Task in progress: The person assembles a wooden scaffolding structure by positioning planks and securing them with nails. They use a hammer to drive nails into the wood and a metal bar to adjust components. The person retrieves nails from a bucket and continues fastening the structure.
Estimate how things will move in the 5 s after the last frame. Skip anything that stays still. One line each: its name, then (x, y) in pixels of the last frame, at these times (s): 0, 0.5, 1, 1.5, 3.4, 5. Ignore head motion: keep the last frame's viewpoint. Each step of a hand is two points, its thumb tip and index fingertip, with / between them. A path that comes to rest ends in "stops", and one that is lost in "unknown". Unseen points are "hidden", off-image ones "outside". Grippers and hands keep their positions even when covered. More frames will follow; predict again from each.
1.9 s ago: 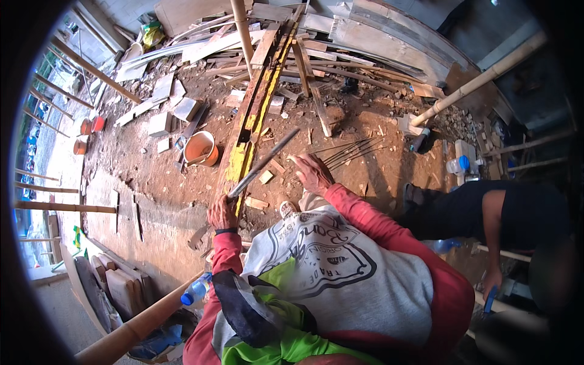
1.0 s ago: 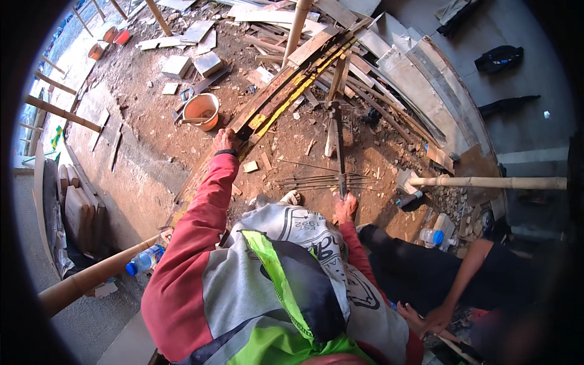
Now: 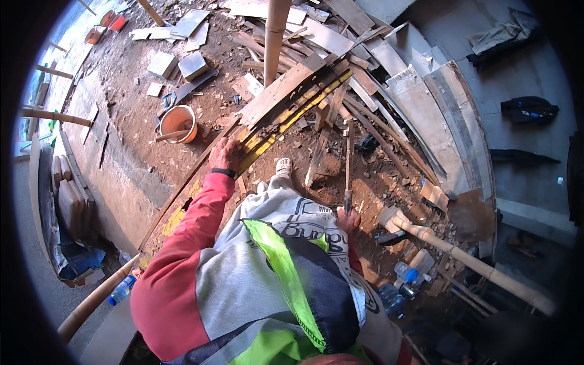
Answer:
metal rebar bending bar: (349, 168) (357, 68) (317, 58) (322, 57) (332, 13) (322, 24)
thin steel rebar rod: (351, 47) (351, 47) (351, 47) (351, 47) (351, 49) (343, 67)
left hand: (240, 149)/(237, 146) (240, 159)/(241, 142) (242, 165)/(216, 168) (304, 120)/(293, 105) (303, 114)/(280, 107) (308, 119)/(282, 109)
right hand: (336, 212)/(343, 213) (377, 106)/(381, 101) (349, 52)/(335, 47) (344, 53)/(338, 49) (331, 1)/outside outside

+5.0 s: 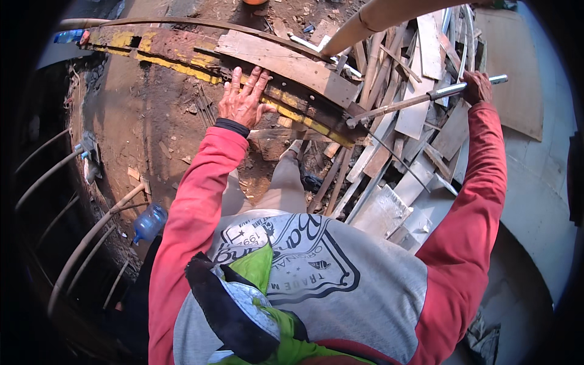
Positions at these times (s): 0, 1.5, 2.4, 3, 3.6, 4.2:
metal rebar bending bar: (424, 98) (374, 170) (376, 161) (381, 144) (274, 141) (209, 80)
thin steel rebar rod: (370, 133) (332, 129) (319, 146) (324, 148) (310, 139) hidden
left hand: (272, 108)/(269, 72) (277, 93)/(273, 58) (281, 173)/(283, 162) (278, 165)/(276, 152) (218, 144)/(221, 135) (183, 149)/(180, 143)
right hand: (464, 81)/(467, 83) (384, 211)/(387, 209) (378, 205)/(382, 202) (331, 203)/(332, 210) (243, 224)/(258, 230) (214, 97)/(223, 91)

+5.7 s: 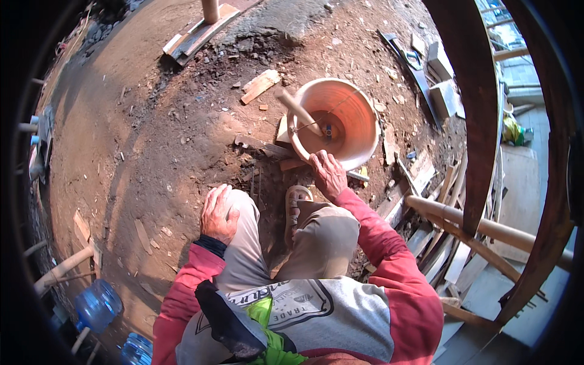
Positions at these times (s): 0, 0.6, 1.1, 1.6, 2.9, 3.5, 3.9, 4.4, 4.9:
orange plastic bucket: (332, 123) (336, 138) stops
left hand: (236, 209)/(228, 187) (245, 249)/(238, 229) (142, 320)/(139, 307) (51, 158)/(58, 156) outside outside outside outside unknown
right hand: (317, 168)/(313, 158) (333, 201)/(335, 187) (280, 282)/(279, 274) (192, 223)/(200, 218) outside outside outside unknown

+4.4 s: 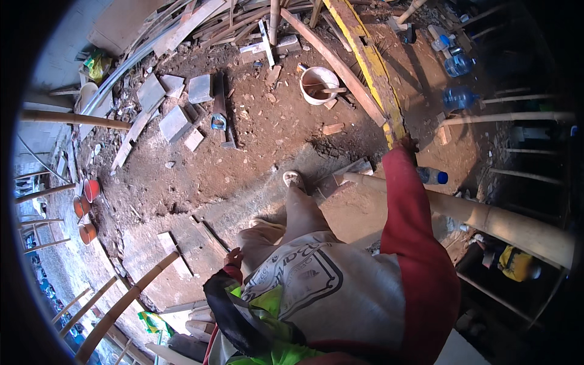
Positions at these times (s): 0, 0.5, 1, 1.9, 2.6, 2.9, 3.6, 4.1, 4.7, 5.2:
orange tape measure: (408, 143) (356, 245) (437, 227) (480, 123) (441, 35) (428, 18) outside outside outside outside
left hand: (243, 253)/(239, 248) (324, 234)/(323, 224) (436, 229)/(437, 216) (475, 126)/(467, 117) (445, 36)/(430, 35) (416, 13)/(411, 14) outside outside outside outside
right hand: (397, 142)/(406, 136) (352, 247)/(346, 239) (442, 222)/(437, 221) (484, 123)/(478, 122) (438, 38)/(436, 37) (422, 15)/(418, 15) outside outside stops

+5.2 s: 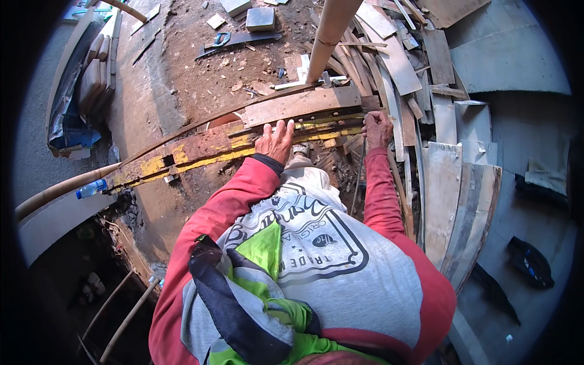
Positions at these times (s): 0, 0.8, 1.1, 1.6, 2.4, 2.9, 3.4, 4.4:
thin steel rebar rod: (364, 141) (361, 159) (359, 161) (357, 170) hidden hidden hidden hidden

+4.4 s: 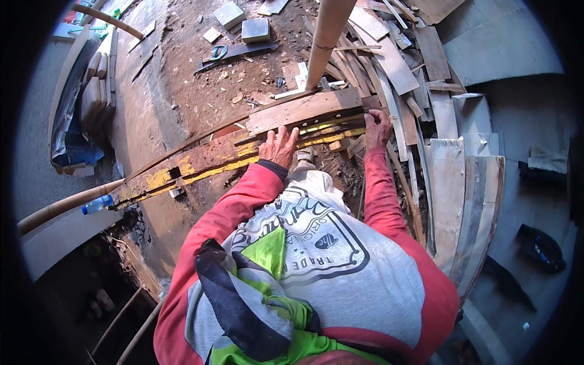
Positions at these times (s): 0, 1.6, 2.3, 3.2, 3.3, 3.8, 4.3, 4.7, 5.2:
wooden-handled hammer: hidden hidden hidden hidden hidden hidden (246, 237) (337, 182) (362, 169)
orange tape measure: (294, 137) (291, 144) (304, 166) (233, 253) (234, 259) (232, 261) (226, 250) (230, 223) (233, 222)
left hand: (289, 143)/(296, 129) (288, 147)/(288, 139) (302, 170)/(303, 164) (233, 256)/(234, 252) (235, 261)/(234, 257) (234, 264)/(232, 262) (226, 252)/(227, 249) (232, 225)/(232, 222) (234, 226)/(233, 221)
right hand: (367, 115)/(369, 114) (335, 120)/(336, 115) (340, 125)/(336, 117) (232, 206)/(233, 209) (224, 185)/(228, 191) (216, 174)/(221, 172) (254, 259)/(258, 249) (316, 206)/(321, 206) (330, 190)/(332, 192)

